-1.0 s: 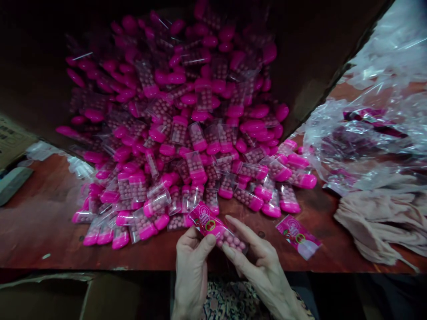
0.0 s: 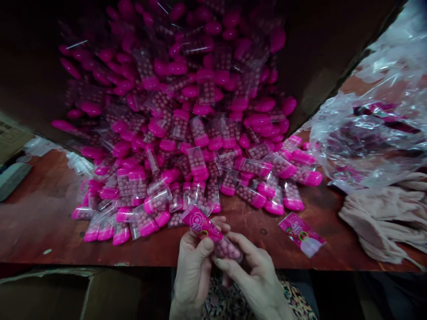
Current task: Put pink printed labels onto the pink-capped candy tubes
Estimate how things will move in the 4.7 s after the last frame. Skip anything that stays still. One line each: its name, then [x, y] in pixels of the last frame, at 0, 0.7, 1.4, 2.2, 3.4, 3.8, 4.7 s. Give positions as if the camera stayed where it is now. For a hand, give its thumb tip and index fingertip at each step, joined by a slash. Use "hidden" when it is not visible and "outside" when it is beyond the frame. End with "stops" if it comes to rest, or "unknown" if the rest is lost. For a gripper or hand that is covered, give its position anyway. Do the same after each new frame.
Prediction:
left hand: [212, 234]/[216, 225] [212, 237]/[216, 229] [208, 234]/[213, 226] [211, 233]/[218, 225] [214, 235]/[219, 223] [205, 229]/[213, 224] [211, 239]/[220, 232]
right hand: [215, 256]/[212, 246] [218, 250]/[215, 266] [218, 250]/[217, 269] [219, 251]/[215, 254] [217, 252]/[211, 253] [215, 249]/[210, 264] [223, 266]/[210, 248]

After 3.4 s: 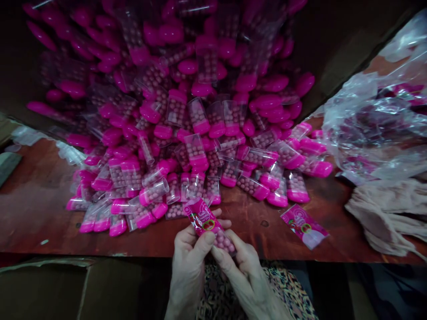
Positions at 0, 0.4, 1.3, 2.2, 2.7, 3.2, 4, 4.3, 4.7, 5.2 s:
pink-capped candy tube: [219, 237] [216, 236] [215, 241] [213, 238] [217, 244] [202, 245] [213, 239] [223, 232] [232, 217] [231, 214]
pink printed label sleeve: [203, 217] [199, 217] [198, 222] [191, 222] [201, 222] [186, 228] [188, 229] [175, 227] [188, 228] [212, 228]
left hand: [214, 230]/[219, 217] [204, 223]/[212, 217] [211, 236]/[220, 227] [194, 225]/[208, 219] [205, 227]/[225, 230] [176, 222]/[171, 209] [184, 218]/[183, 223] [166, 215]/[162, 219] [181, 217]/[178, 219] [204, 224]/[208, 226]
right hand: [217, 246]/[210, 246] [215, 244]/[209, 257] [223, 260]/[209, 242] [223, 250]/[210, 246] [224, 264]/[219, 240] [210, 251]/[205, 270] [219, 242]/[211, 240] [230, 230]/[223, 231] [245, 222]/[250, 207] [218, 237]/[215, 240]

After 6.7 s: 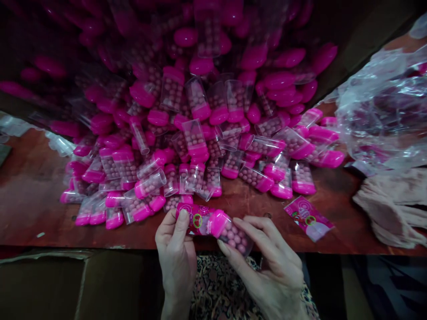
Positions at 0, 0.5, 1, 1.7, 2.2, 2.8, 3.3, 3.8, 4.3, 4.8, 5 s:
pink-capped candy tube: [231, 233] [227, 237] [224, 232] [235, 233] [234, 227] [231, 227] [236, 230] [231, 227] [231, 226] [226, 224] [219, 229]
pink printed label sleeve: [195, 220] [196, 221] [191, 216] [198, 212] [205, 209] [202, 206] [210, 208] [205, 205] [209, 208] [205, 205] [201, 203]
left hand: [186, 208]/[187, 209] [188, 207]/[193, 209] [199, 210]/[180, 197] [215, 209]/[211, 195] [229, 209]/[230, 205] [212, 205]/[221, 207] [234, 219]/[241, 219] [220, 216]/[230, 214] [218, 222]/[221, 210] [211, 219]/[219, 211] [206, 214]/[212, 205]
right hand: [228, 239]/[235, 220] [225, 242]/[227, 226] [220, 240]/[226, 224] [228, 237]/[232, 225] [229, 234]/[235, 220] [226, 237]/[235, 213] [230, 237]/[227, 230] [226, 234]/[223, 226] [225, 233]/[221, 233] [220, 238]/[216, 229] [214, 249]/[209, 230]

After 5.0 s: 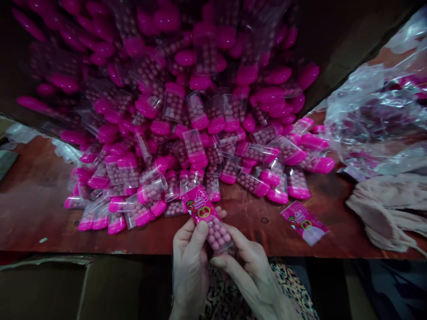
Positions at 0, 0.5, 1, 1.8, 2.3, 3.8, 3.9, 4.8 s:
pink-capped candy tube: [218, 233] [217, 228] [217, 227] [231, 234] [225, 224] hidden hidden hidden
pink printed label sleeve: [201, 208] [203, 205] [204, 211] [227, 223] [225, 222] hidden hidden hidden
beige cloth gloves: [390, 210] [390, 210] [390, 210] [390, 210] [390, 210] [421, 203] [420, 205] [404, 208]
left hand: [205, 218]/[211, 209] [207, 217]/[218, 213] [213, 219]/[224, 219] [230, 233]/[239, 227] [228, 231]/[237, 222] unknown
right hand: [213, 252]/[208, 234] [220, 240]/[213, 243] [221, 242]/[215, 245] [227, 237]/[219, 254] [223, 242]/[230, 255] [398, 216]/[371, 221] [400, 219]/[371, 222] [330, 228]/[326, 220]

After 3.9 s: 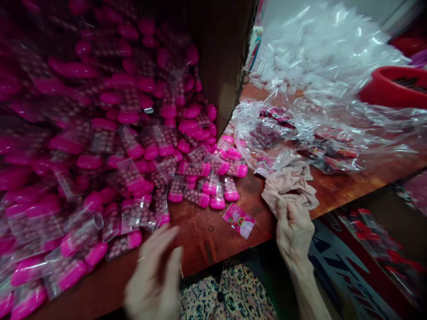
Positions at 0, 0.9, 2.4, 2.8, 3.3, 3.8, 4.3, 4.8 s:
pink printed label sleeve: [239, 220] [239, 218] [242, 216] [253, 220] [225, 237] [213, 237] [180, 250] [132, 260]
left hand: [172, 248]/[169, 228] [209, 224]/[215, 216] [240, 240]/[242, 228] [236, 231]/[238, 217] [221, 229]/[222, 239] [210, 231]/[213, 242] [181, 250]/[179, 248] [124, 256]/[121, 254]
right hand: [280, 201]/[273, 207] [250, 220]/[248, 215] [259, 220]/[258, 219] [266, 224]/[268, 223] [225, 242]/[227, 231] [218, 238]/[213, 241] [188, 241]/[187, 255] [151, 229]/[148, 218]

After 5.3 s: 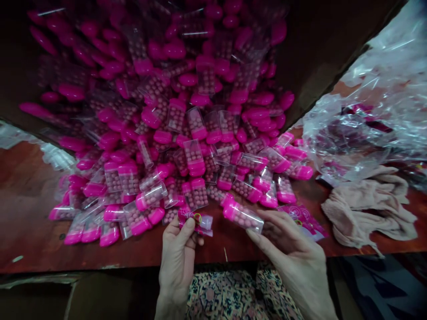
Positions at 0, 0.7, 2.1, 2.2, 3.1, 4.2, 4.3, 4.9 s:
pink printed label sleeve: [195, 221] [202, 216] [210, 213] [212, 213] [220, 221] [213, 214] stops
pink-capped candy tube: [243, 216] [243, 233] [248, 214] [249, 214] [248, 213] [240, 240] stops
left hand: [194, 216]/[190, 215] [201, 212]/[198, 214] [211, 216]/[205, 219] [215, 218]/[207, 220] [215, 216]/[212, 216] [211, 212]/[210, 212] [213, 212]/[210, 212] [229, 219]/[216, 202]
right hand: [252, 230]/[256, 215] [252, 251]/[261, 234] [258, 225]/[262, 208] [256, 226]/[269, 205] [255, 221]/[252, 208] [247, 255]/[250, 238] [246, 254]/[250, 238] [245, 249]/[248, 237]

